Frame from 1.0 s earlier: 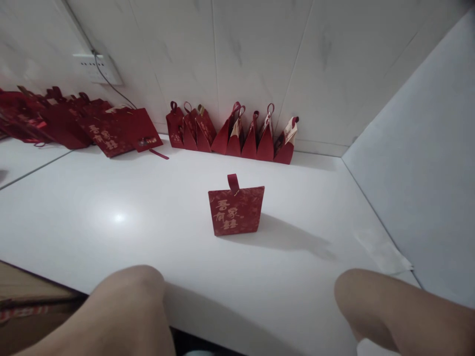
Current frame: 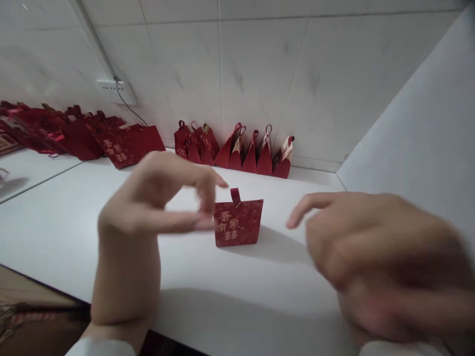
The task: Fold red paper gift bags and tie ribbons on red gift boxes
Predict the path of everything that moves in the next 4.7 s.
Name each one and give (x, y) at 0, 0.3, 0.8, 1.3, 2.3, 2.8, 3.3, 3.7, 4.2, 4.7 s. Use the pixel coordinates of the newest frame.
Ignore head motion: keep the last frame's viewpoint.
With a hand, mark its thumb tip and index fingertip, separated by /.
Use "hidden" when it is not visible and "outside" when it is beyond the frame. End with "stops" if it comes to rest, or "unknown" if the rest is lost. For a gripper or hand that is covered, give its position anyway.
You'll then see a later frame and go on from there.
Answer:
left hand: (206, 227)/(201, 217) (231, 207)/(236, 206) (230, 204)/(220, 209) (236, 211)/(224, 211) (232, 205)/(222, 210) (231, 208)/(221, 214) (230, 208)/(225, 216) (229, 209)/(225, 216) (231, 209)/(227, 216) (224, 207)/(232, 211)

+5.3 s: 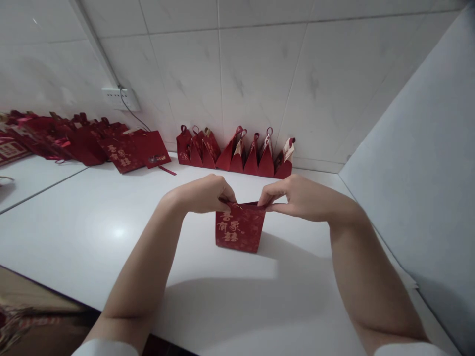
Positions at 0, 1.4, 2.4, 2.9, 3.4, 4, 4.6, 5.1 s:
left hand: (228, 209)/(234, 211) (241, 197)/(226, 203) (238, 201)/(222, 206) (234, 206)/(231, 207) (236, 204)/(227, 207) (236, 205)/(231, 208) (249, 195)/(222, 202) (236, 204)/(233, 208)
right hand: (268, 208)/(262, 213) (251, 197)/(253, 199) (243, 209)/(245, 209) (247, 206)/(248, 210) (245, 203)/(248, 208) (248, 206)/(252, 211) (255, 209)/(254, 210) (248, 208)/(251, 212)

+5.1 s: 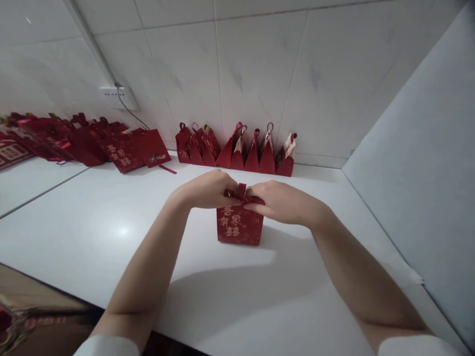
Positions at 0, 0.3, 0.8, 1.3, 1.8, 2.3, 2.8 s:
red gift box with gold characters and ribbon loop: (240, 222) (240, 222) (241, 223) (239, 221) (242, 224) (250, 216) (250, 215)
left hand: (238, 202)/(234, 206) (237, 202)/(233, 209) (235, 201)/(229, 209) (230, 202)/(224, 211) (242, 205)/(232, 210) (244, 184)/(235, 191) (233, 194)/(236, 197)
right hand: (249, 205)/(252, 209) (245, 204)/(244, 209) (248, 204)/(253, 210) (249, 204)/(255, 210) (253, 214)/(258, 214) (254, 198)/(254, 198) (256, 188)/(253, 189)

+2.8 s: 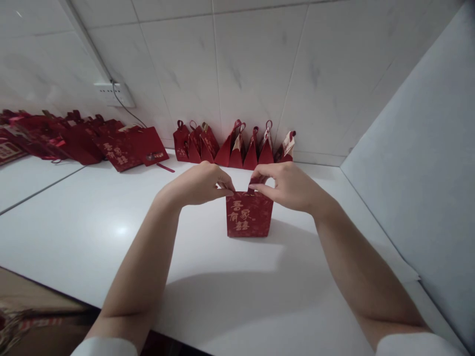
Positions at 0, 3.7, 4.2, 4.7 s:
red gift box with gold characters and ribbon loop: (249, 214) (238, 196) stops
right hand: (254, 186)/(252, 187) (243, 209)/(244, 184) stops

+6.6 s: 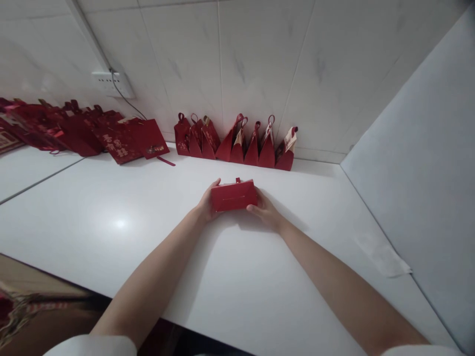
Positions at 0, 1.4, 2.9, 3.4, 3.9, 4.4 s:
red gift box with gold characters and ribbon loop: (234, 195) (239, 194) (233, 180) (237, 188) (236, 188) (252, 212)
left hand: (220, 179)/(233, 188) (224, 182)/(235, 195) (225, 180)/(227, 177) (217, 177)/(228, 186) (211, 177)/(225, 179) (238, 214)/(238, 202)
right hand: (249, 203)/(243, 182) (245, 200)/(245, 184) (255, 198)/(250, 197) (256, 197)/(253, 188) (255, 190)/(255, 176) (263, 226)/(260, 209)

